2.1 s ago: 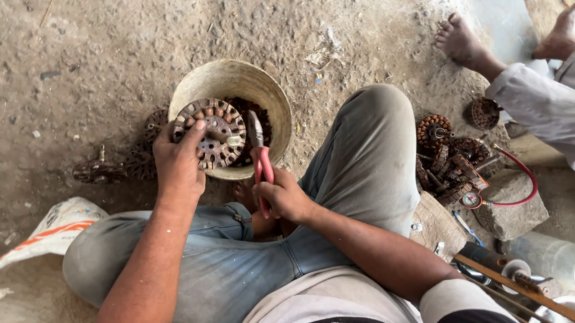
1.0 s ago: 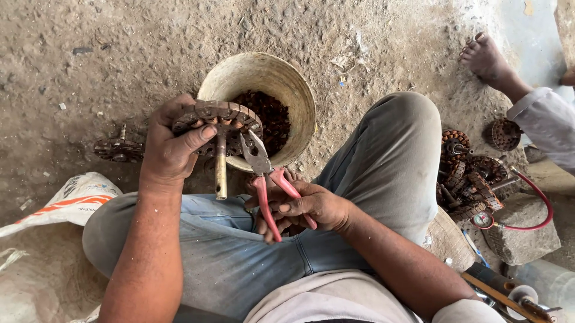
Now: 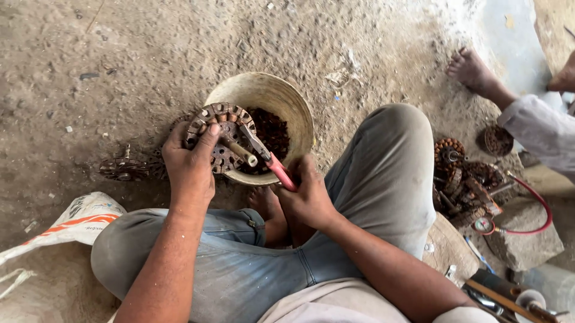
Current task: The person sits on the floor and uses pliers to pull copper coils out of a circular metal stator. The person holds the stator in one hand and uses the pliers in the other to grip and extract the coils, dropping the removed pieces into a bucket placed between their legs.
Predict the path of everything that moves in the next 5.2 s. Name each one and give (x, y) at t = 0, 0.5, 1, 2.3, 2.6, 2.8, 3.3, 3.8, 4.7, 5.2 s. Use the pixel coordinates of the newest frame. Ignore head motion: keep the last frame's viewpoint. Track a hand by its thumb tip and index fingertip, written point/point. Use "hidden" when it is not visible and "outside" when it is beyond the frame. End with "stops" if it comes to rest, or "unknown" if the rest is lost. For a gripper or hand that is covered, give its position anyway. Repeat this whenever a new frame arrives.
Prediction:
round slotted metal stator with shaft: (221, 136) (217, 132) (214, 142) (225, 137) (233, 147) (224, 142) (217, 139) (224, 141) (216, 144) (212, 140)
red-handled pliers: (271, 161) (265, 172) (266, 190) (270, 169) (271, 183) (267, 174) (262, 178) (268, 169) (272, 166) (271, 175)
left hand: (216, 127)/(208, 124) (223, 136)/(210, 134) (214, 151)/(202, 145) (215, 133)/(211, 124) (218, 135)/(216, 127) (224, 139)/(215, 133) (228, 145)/(215, 137) (231, 137)/(219, 141) (211, 131)/(203, 126) (208, 137)/(195, 131)
right hand: (281, 186)/(295, 169) (280, 196)/(260, 195) (272, 220)/(266, 225) (271, 206)/(262, 174) (277, 221)/(262, 213) (267, 211)/(259, 196) (275, 213)/(249, 201) (266, 194)/(273, 183) (281, 202)/(261, 180) (277, 208)/(268, 179)

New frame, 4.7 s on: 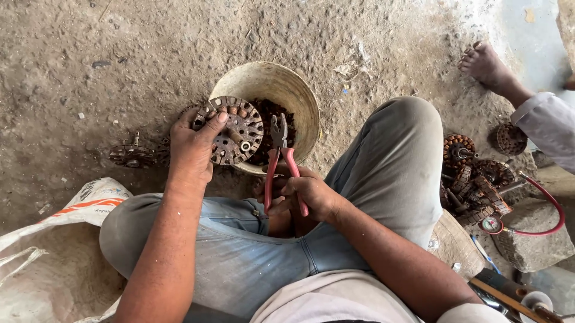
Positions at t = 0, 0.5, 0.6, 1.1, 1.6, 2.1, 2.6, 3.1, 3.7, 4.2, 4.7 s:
round slotted metal stator with shaft: (228, 130) (224, 126) (220, 124) (221, 124) (215, 134) (239, 130) (239, 133) (244, 135) (231, 132) (230, 131) (235, 128)
red-handled pliers: (281, 154) (281, 162) (279, 165) (264, 168) (266, 177) (275, 157) (276, 150) (274, 162) (278, 146) (268, 149) (279, 146)
left hand: (224, 117)/(216, 111) (220, 122)/(208, 116) (218, 122)/(206, 116) (222, 127)/(207, 126) (217, 144)/(202, 136) (241, 122)/(229, 123) (229, 120)/(224, 115) (221, 119)/(223, 117) (224, 114)/(220, 115) (220, 115)/(217, 117) (236, 120)/(229, 120)
right hand: (289, 190)/(271, 168) (285, 196)/(277, 167) (282, 198)/(277, 173) (274, 207)/(258, 190) (284, 202)/(266, 174) (274, 183)/(276, 176) (280, 174)/(288, 163) (276, 197)/(268, 191) (287, 167)/(308, 150) (275, 178)/(276, 170) (280, 176)/(284, 165)

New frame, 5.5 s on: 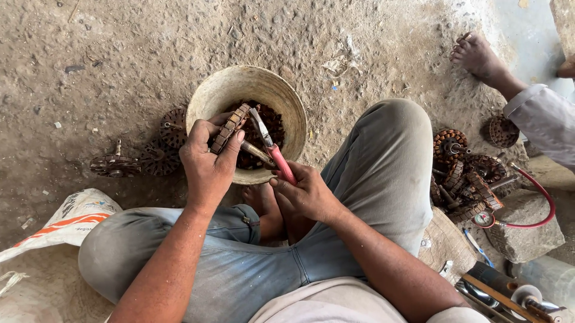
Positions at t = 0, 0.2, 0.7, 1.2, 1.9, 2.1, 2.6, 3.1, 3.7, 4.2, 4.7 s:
round slotted metal stator with shaft: (231, 131) (233, 128) (228, 140) (221, 135) (223, 136) (225, 135) (224, 135) (230, 137) (228, 129) (223, 135) (222, 141)
red-handled pliers: (272, 149) (269, 150) (265, 146) (263, 158) (275, 160) (277, 159) (275, 157) (269, 149) (267, 164) (268, 173) (263, 183)
left hand: (241, 131)/(229, 132) (236, 133)/(224, 129) (214, 120)/(212, 133) (213, 117)/(208, 126) (206, 116)/(202, 124) (210, 117)/(206, 122) (218, 122)/(212, 119) (229, 125)/(222, 122) (225, 125)/(215, 128) (228, 142)/(220, 134) (228, 146)/(223, 136)
right hand: (274, 182)/(276, 171) (269, 185)/(266, 177) (272, 177)/(278, 171) (271, 207)/(262, 204) (275, 210)/(263, 200) (277, 200)/(266, 187) (284, 197)/(265, 168) (278, 192)/(278, 180) (290, 210)/(266, 177) (294, 209)/(267, 183) (267, 220)/(258, 203)

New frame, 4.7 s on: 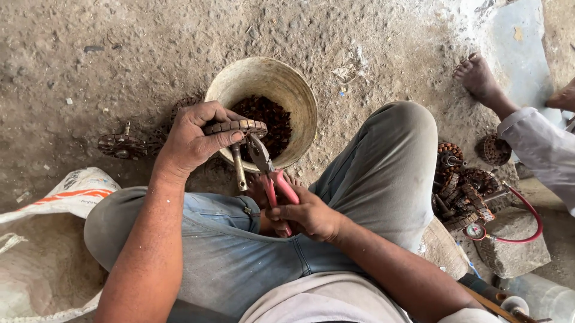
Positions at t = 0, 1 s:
round slotted metal stator with shaft: (234, 131) (247, 120)
red-handled pliers: (270, 176) (281, 155)
left hand: (241, 136)/(236, 127) (246, 112)/(241, 109)
right hand: (272, 212)/(264, 195) (281, 181)/(289, 164)

